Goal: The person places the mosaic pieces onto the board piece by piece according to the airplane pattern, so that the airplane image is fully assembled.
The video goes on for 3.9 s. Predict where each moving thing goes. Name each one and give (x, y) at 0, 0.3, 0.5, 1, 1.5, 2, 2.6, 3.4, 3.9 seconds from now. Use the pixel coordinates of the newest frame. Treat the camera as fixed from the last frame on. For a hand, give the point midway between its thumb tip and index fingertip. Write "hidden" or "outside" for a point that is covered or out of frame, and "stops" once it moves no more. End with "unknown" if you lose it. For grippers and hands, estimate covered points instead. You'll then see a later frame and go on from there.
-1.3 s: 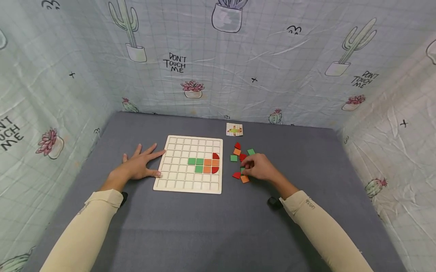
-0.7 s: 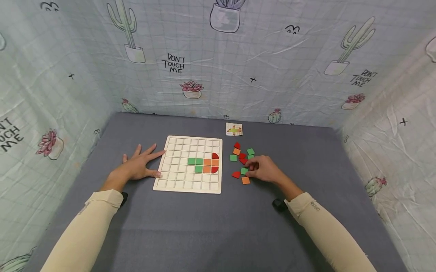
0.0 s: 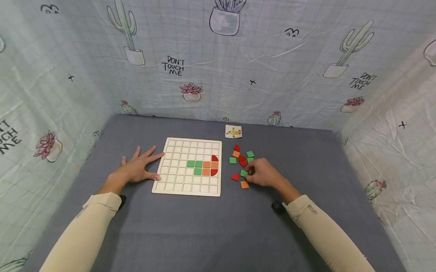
green square tile: (244, 173) (242, 173) (239, 170) (227, 168) (218, 168) (210, 168) (201, 170) (193, 171) (191, 171)
right hand: (244, 175) (243, 175) (240, 174) (229, 171) (219, 170) (210, 170) (201, 172) (193, 173) (191, 173)

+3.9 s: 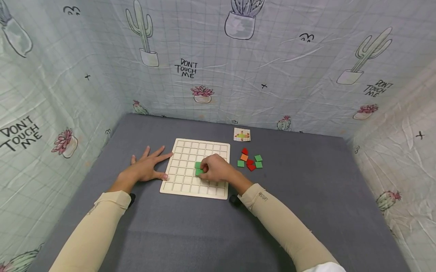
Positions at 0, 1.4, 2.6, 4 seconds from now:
right hand: (199, 174) (196, 174) (248, 162) (258, 167)

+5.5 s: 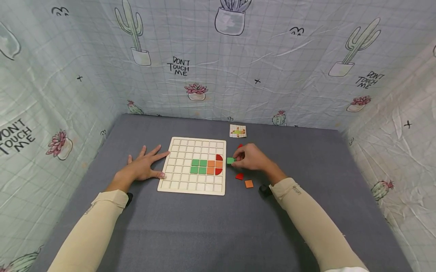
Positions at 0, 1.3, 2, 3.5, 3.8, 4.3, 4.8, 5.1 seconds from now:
green square tile: (230, 161) (208, 162) (199, 162) (189, 161) stops
right hand: (232, 163) (209, 165) (200, 165) (188, 164) (188, 164) (188, 164) (187, 163) (195, 157)

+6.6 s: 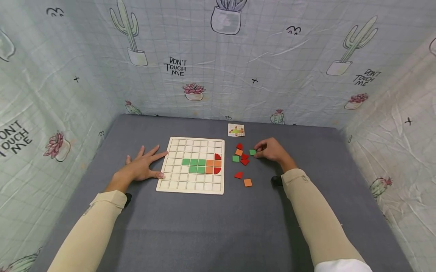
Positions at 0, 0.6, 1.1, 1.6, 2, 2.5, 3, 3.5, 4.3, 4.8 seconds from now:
green square tile: (253, 153) (248, 152) (240, 152) (231, 154) (224, 156) (216, 158) (209, 162) (202, 164) (192, 166) (189, 168)
right hand: (253, 153) (249, 154) (240, 154) (231, 156) (224, 158) (217, 161) (210, 164) (202, 166) (192, 170) (189, 170)

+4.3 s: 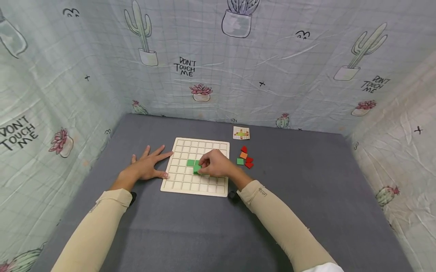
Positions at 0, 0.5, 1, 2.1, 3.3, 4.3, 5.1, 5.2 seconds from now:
green square tile: (240, 162) (240, 162) (240, 162) (240, 162) hidden (241, 161) (233, 161) (231, 161)
right hand: (197, 171) (193, 172) (190, 172) (189, 172) (216, 161) (241, 162) (233, 163) (231, 163)

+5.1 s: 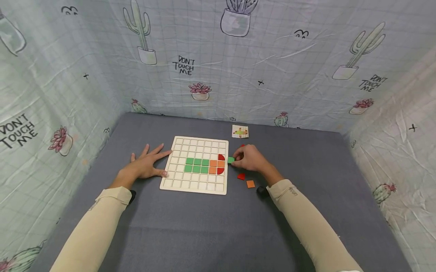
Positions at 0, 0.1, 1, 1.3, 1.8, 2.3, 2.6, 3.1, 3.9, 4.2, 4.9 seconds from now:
green square tile: (231, 160) (229, 160) (220, 162) (215, 164) (209, 165) (203, 166) (200, 168) (195, 167) (189, 167) (187, 167) (182, 167)
right hand: (231, 162) (230, 162) (220, 165) (216, 166) (209, 168) (204, 169) (200, 170) (196, 170) (190, 170) (188, 170) (183, 169)

